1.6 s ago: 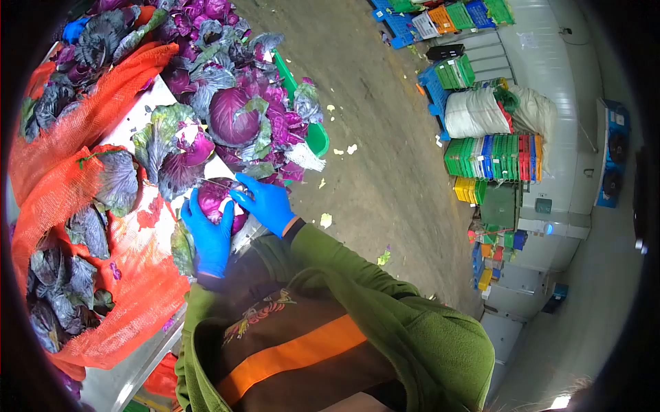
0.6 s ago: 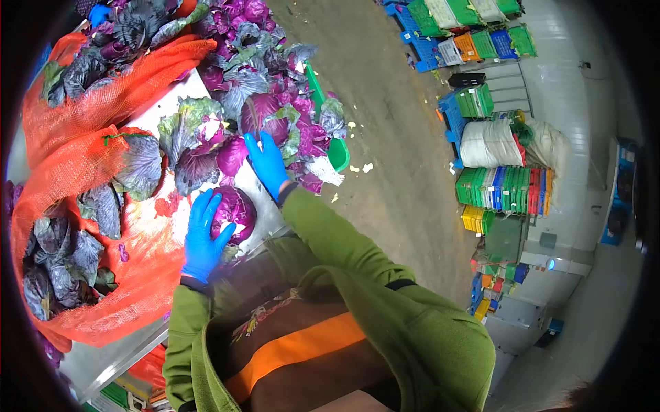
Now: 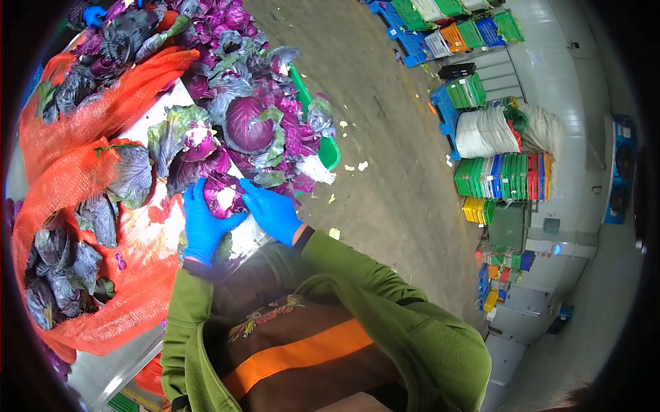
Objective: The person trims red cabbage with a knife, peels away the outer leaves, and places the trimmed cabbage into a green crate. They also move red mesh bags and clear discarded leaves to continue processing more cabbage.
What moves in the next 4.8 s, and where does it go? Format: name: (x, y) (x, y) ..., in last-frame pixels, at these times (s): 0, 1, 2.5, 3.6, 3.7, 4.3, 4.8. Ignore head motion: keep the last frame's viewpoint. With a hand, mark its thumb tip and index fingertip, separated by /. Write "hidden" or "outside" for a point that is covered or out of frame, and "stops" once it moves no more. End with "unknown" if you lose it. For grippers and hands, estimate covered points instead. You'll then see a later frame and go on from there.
trimmed red cabbage head: (224, 196) (216, 207) (219, 194) (215, 203) (217, 203) (215, 204) (202, 199)
small knife: (231, 180) hidden (232, 191) (224, 177) (218, 179) (237, 191) (264, 159)
left hand: (241, 214)/(201, 179) (236, 231)/(192, 193) (240, 213)/(192, 177) (232, 231)/(187, 188) (235, 229)/(192, 185) (232, 204)/(187, 199) (214, 206)/(175, 192)
right hand: (245, 199)/(244, 179) (234, 151)/(249, 141) (246, 203)/(244, 180) (219, 209)/(226, 174) (220, 208)/(224, 178) (240, 204)/(246, 193) (250, 165)/(257, 157)

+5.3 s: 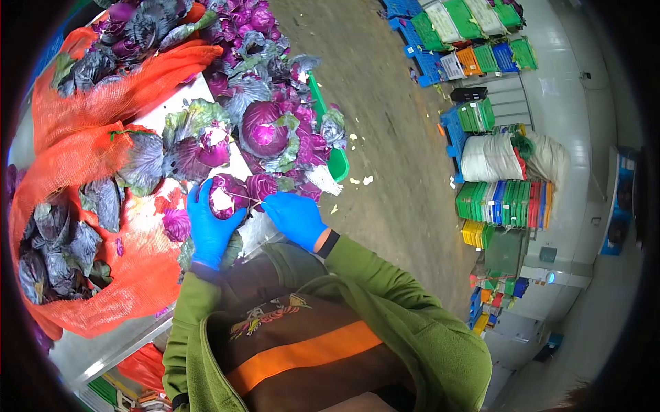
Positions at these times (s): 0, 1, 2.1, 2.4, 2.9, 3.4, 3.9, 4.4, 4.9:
trimmed red cabbage head: (226, 197) (226, 205) (221, 221) (219, 227) (228, 222) (214, 231) (199, 239) (213, 202) (210, 200)
small knife: (245, 198) (225, 183) (271, 150) (256, 163) (229, 189) (231, 203) (247, 175) (238, 181) (228, 189)
left hand: (241, 213)/(209, 180) (244, 224)/(212, 187) (236, 243)/(202, 212) (226, 254)/(197, 208) (247, 237)/(199, 210) (224, 233)/(190, 227) (189, 244)/(185, 231) (221, 226)/(193, 177) (232, 218)/(187, 186)
right hand: (269, 210)/(269, 207) (234, 200)/(234, 182) (260, 172)/(267, 166) (226, 205)/(230, 185) (239, 215)/(247, 207) (234, 218)/(242, 212) (238, 200)/(244, 191) (227, 190)/(234, 167) (224, 200)/(236, 196)

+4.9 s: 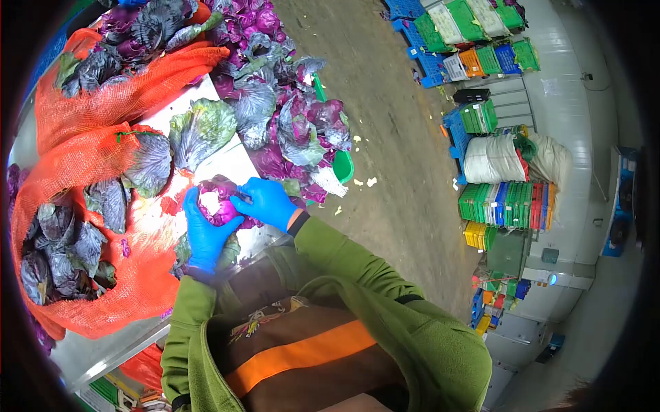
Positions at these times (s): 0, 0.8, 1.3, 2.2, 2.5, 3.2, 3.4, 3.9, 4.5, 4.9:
trimmed red cabbage head: (219, 202) (226, 219) (223, 207) (227, 201) (235, 205) (213, 229) (217, 221) (197, 218) (198, 241) (211, 226)
small knife: (236, 191) (225, 198) (250, 201) (253, 198) (255, 185) (261, 153) (263, 144) (235, 197) (264, 135) (218, 191)
purple cabbage leaf: hidden hidden hidden hidden hidden (231, 222) (247, 165) (262, 177) hidden hidden
left hand: (240, 220)/(196, 188) (245, 238)/(200, 202) (238, 217)/(201, 189) (246, 208)/(212, 186) (254, 219)/(220, 187) (220, 228)/(194, 221) (230, 233)/(193, 213) (170, 221)/(187, 208) (211, 245)/(215, 225) (170, 215)/(201, 200)
right hand: (233, 201)/(244, 197) (245, 223)/(236, 195) (262, 207)/(262, 204) (272, 201)/(272, 200) (255, 187)/(258, 173) (241, 212)/(240, 201) (253, 171)/(263, 157) (225, 222)/(225, 194) (252, 158)/(249, 153) (226, 238)/(216, 192)

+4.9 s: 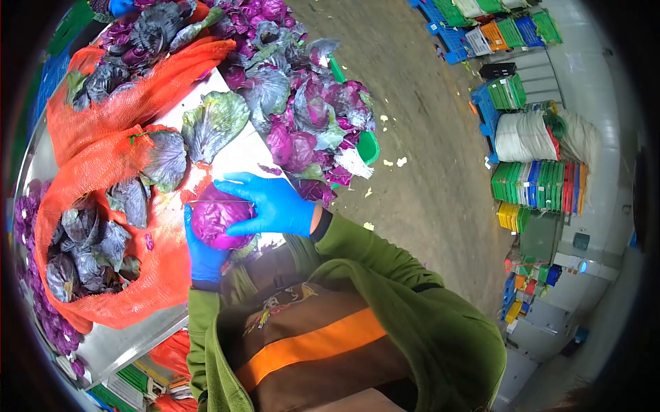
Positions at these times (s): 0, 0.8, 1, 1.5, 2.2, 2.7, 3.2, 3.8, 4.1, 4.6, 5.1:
trimmed red cabbage head: (223, 216) (225, 228) (231, 221) (235, 205) (214, 201) (209, 148) (197, 141) (124, 247) (100, 296) (66, 343) hidden
small knife: (224, 181) (276, 141) (239, 182) (253, 191) (264, 154) (247, 155) (274, 144) (173, 206) (87, 295) (102, 275) (163, 274)
left hand: (185, 208)/(216, 191) (202, 225)/(212, 208) (195, 216)/(216, 201) (247, 221)/(210, 192) (207, 200)/(198, 195) (211, 162)/(180, 137) (182, 140)/(184, 131) (117, 260)/(137, 229) (104, 318)/(100, 287) (70, 336)/(67, 353) (65, 316)/(62, 319)
right hand: (234, 227)/(221, 183) (273, 165)/(280, 150) (246, 215)/(240, 174) (257, 210)/(264, 201) (253, 177)/(252, 172) (236, 177)/(238, 165) (264, 165)/(259, 162) (176, 243)/(169, 221) (107, 319)/(92, 296) (114, 295)/(112, 286) (163, 294)/(164, 291)

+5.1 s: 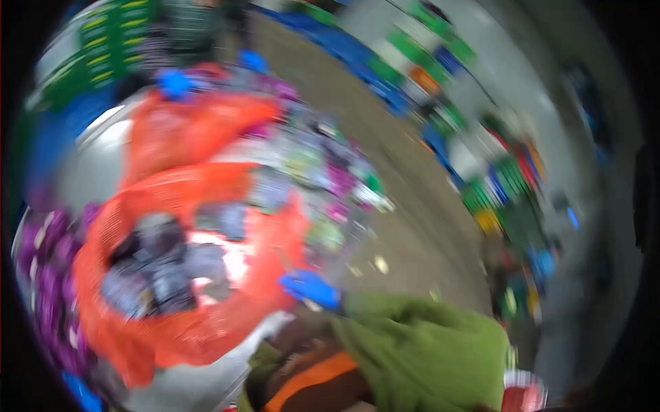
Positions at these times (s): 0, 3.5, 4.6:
small knife: (286, 264) hidden (325, 171)
left hand: (122, 347)/(113, 353) (314, 207)/(310, 204) (178, 246)/(170, 245)
right hand: (286, 284)/(282, 285) (340, 182)/(342, 179) (331, 191)/(325, 187)

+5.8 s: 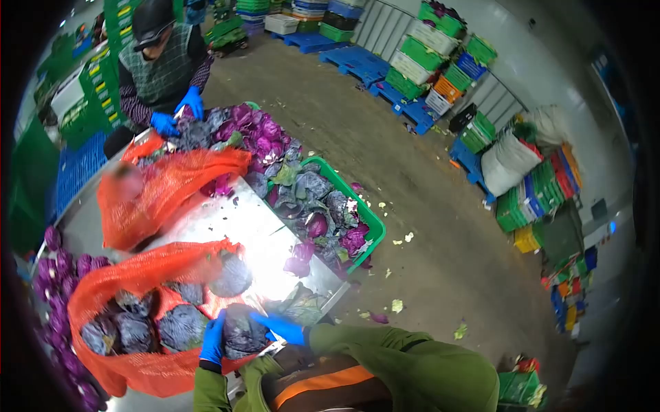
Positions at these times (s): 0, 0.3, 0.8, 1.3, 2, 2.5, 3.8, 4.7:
small knife: (277, 270) (282, 276) (292, 273) (318, 218) (294, 268) (293, 274) (288, 283) (319, 223)
red cabbage with dark outer leaves: (243, 331) (251, 296) (256, 295) (256, 289) (277, 279) (283, 275) (270, 304) (293, 264)
left hand: (220, 312)/(229, 315) (232, 286)/(228, 279) (247, 300)/(230, 278) (246, 282)/(234, 265) (287, 286)/(261, 256) (291, 283)/(267, 252) (272, 297)/(246, 299) (294, 270)/(287, 267)
right hand: (255, 315)/(254, 316) (270, 287)/(269, 274) (289, 285)/(289, 286) (306, 231)/(317, 222) (307, 277)/(310, 275) (307, 280)/(306, 278) (301, 293)/(300, 289) (325, 231)/(330, 232)

